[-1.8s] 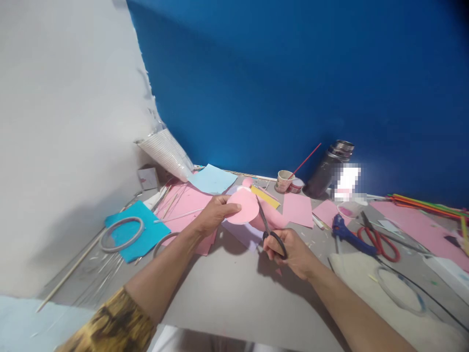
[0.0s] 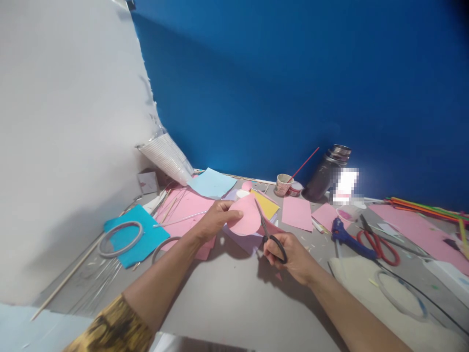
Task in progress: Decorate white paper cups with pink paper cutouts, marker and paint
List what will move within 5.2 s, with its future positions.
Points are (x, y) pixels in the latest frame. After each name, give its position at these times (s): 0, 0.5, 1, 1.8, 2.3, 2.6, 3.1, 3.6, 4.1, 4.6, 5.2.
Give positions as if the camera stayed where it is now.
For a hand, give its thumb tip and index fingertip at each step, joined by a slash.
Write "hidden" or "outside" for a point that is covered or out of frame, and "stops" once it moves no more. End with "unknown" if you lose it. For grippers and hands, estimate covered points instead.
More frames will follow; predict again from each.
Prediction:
pink paper circle: (245, 216) (245, 224) (240, 221) (238, 224) (238, 228) (236, 229) (232, 237) (234, 244) (233, 248) stops
black-handled scissors: (267, 237) (267, 238) (267, 239) (266, 242) (266, 243) (266, 245) (266, 249) (266, 252) (264, 254) stops
pink paper sheet with circular cutouts: (270, 229) (269, 233) (259, 238) (256, 240) (256, 239) (254, 239) (254, 242) (255, 241) (255, 253) stops
left hand: (244, 214)/(243, 218) (244, 220)/(241, 223) (242, 215)/(242, 216) (242, 218)/(243, 219) (242, 222)/(241, 223) (240, 223)/(241, 224) (237, 230)/(237, 233) (237, 239)/(239, 240) (237, 242)/(238, 245) (234, 247)/(234, 247) (236, 246)/(234, 247)
right hand: (262, 241)/(266, 257) (262, 244)/(265, 260) (262, 246)/(267, 261) (261, 248)/(268, 265) (260, 252)/(267, 267) (259, 256)/(268, 269) (261, 262)/(271, 271) (262, 267)/(268, 276) (262, 269)/(270, 278) (263, 273)/(273, 283) (262, 272)/(269, 281)

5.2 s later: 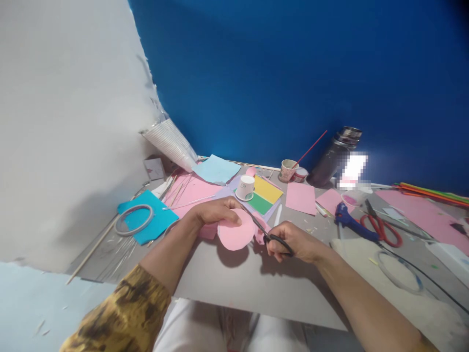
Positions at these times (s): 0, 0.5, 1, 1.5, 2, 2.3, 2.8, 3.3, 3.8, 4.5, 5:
pink paper circle: (237, 231) (240, 229) (261, 212) (263, 206) (265, 210) (275, 200) (277, 194) (255, 181) (258, 185) (269, 197) (257, 188)
black-handled scissors: (267, 236) (268, 230) (285, 209) (295, 198) (290, 203) (302, 200) (305, 202) (282, 213) (282, 218) (292, 201) (280, 218)
left hand: (240, 226)/(238, 227) (245, 223)/(245, 224) (264, 211)/(259, 214) (262, 211)/(259, 214) (266, 211)/(261, 213) (275, 217)/(269, 220) (284, 205)/(280, 207) (258, 192)/(259, 186) (260, 198)/(263, 193) (271, 208)/(270, 203) (261, 199)/(265, 194)
right hand: (265, 249)/(272, 257) (263, 242)/(272, 250) (271, 219)/(274, 216) (280, 205)/(280, 205) (273, 211)/(279, 210) (283, 204)/(289, 204) (285, 205)/(289, 208) (285, 215)/(274, 230) (282, 223)/(278, 234) (286, 204)/(282, 217) (279, 226)/(281, 239)

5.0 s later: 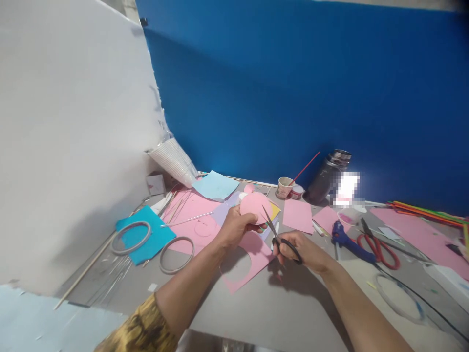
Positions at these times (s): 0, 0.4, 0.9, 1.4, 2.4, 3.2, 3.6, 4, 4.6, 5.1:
pink paper circle: (255, 207) (256, 208) (256, 210) (256, 210) (268, 224) (272, 220) (271, 219) (272, 221) (271, 220) (277, 214)
black-handled scissors: (277, 239) (278, 239) (278, 240) (278, 240) (291, 222) (293, 221) stops
left hand: (259, 219)/(263, 213) (258, 221)/(264, 216) (257, 222)/(264, 215) (257, 222)/(263, 216) (267, 236)/(265, 233) (278, 230)/(276, 225) (277, 228)/(275, 229) (277, 228)/(275, 228) (276, 222)/(274, 226) (279, 225)/(272, 230)
right hand: (276, 247)/(279, 260) (273, 249)/(284, 263) (272, 250)/(287, 261) (271, 250)/(287, 261) (277, 233)/(283, 233) (275, 233)/(275, 227) (276, 231)/(280, 230) (279, 230)/(286, 233) (279, 228)/(282, 228) (278, 226)/(281, 226)

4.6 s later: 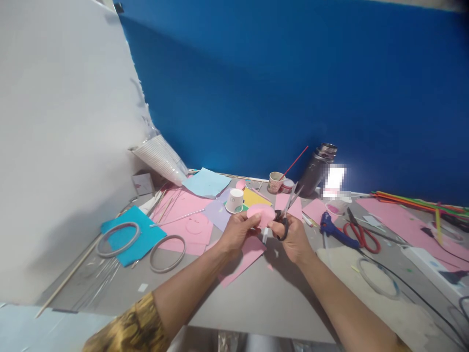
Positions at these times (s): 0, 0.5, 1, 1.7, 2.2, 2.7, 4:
pink paper circle: (261, 215) (266, 208) (267, 213) (269, 225) (267, 228) (268, 234) (272, 236)
black-handled scissors: (283, 215) (285, 217) (289, 212) (291, 208) (283, 213) (280, 215) (286, 209)
left hand: (265, 216)/(263, 220) (267, 219)/(261, 225) (264, 216)/(256, 224) (265, 221)/(259, 229) (266, 224)/(259, 232) (265, 227)/(261, 234) (269, 230)/(261, 235)

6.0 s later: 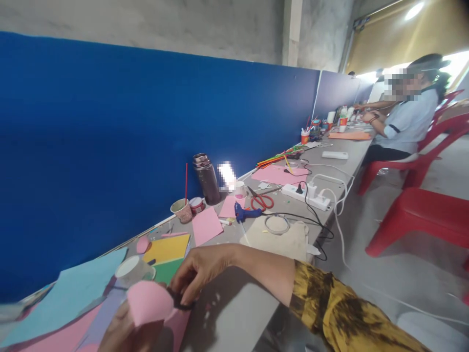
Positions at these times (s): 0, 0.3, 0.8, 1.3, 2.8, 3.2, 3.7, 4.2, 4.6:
pink paper circle: (149, 302) (168, 269) (179, 275) (172, 274) (163, 274) (167, 276) (163, 281) (163, 267) (161, 273)
black-handled scissors: (173, 292) (197, 240) (187, 265) stops
left hand: (152, 291)/(152, 284) (160, 278)/(162, 281) (170, 281)/(173, 292) (171, 284)/(177, 281) (166, 278)/(157, 269) (166, 276)/(160, 272) (160, 278)/(153, 280) (153, 281)/(164, 285) (161, 281)/(165, 287)
right hand: (181, 306)/(176, 299) (211, 246)/(218, 245) (201, 240)/(203, 242) (174, 269)/(180, 268) (165, 274)/(177, 275) (168, 272)/(178, 277) (165, 281)/(177, 283) (168, 272)/(185, 272) (165, 280)/(179, 280)

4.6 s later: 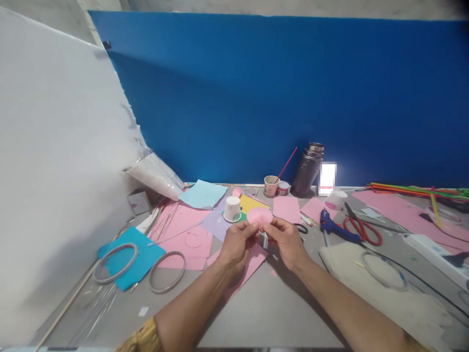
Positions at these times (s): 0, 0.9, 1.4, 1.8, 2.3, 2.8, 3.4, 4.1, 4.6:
blue hot glue gun: (336, 228) (336, 228) (336, 228) (336, 228) (336, 228) (336, 228) (336, 228) (331, 221) (338, 250)
right hand: (262, 223)/(266, 231) (260, 224)/(262, 231) (258, 226)/(261, 231) (258, 227)/(260, 232) (260, 227)/(260, 231) (261, 227)/(262, 231) (293, 208)/(292, 215) (341, 229)/(335, 218) (336, 260)/(324, 240)

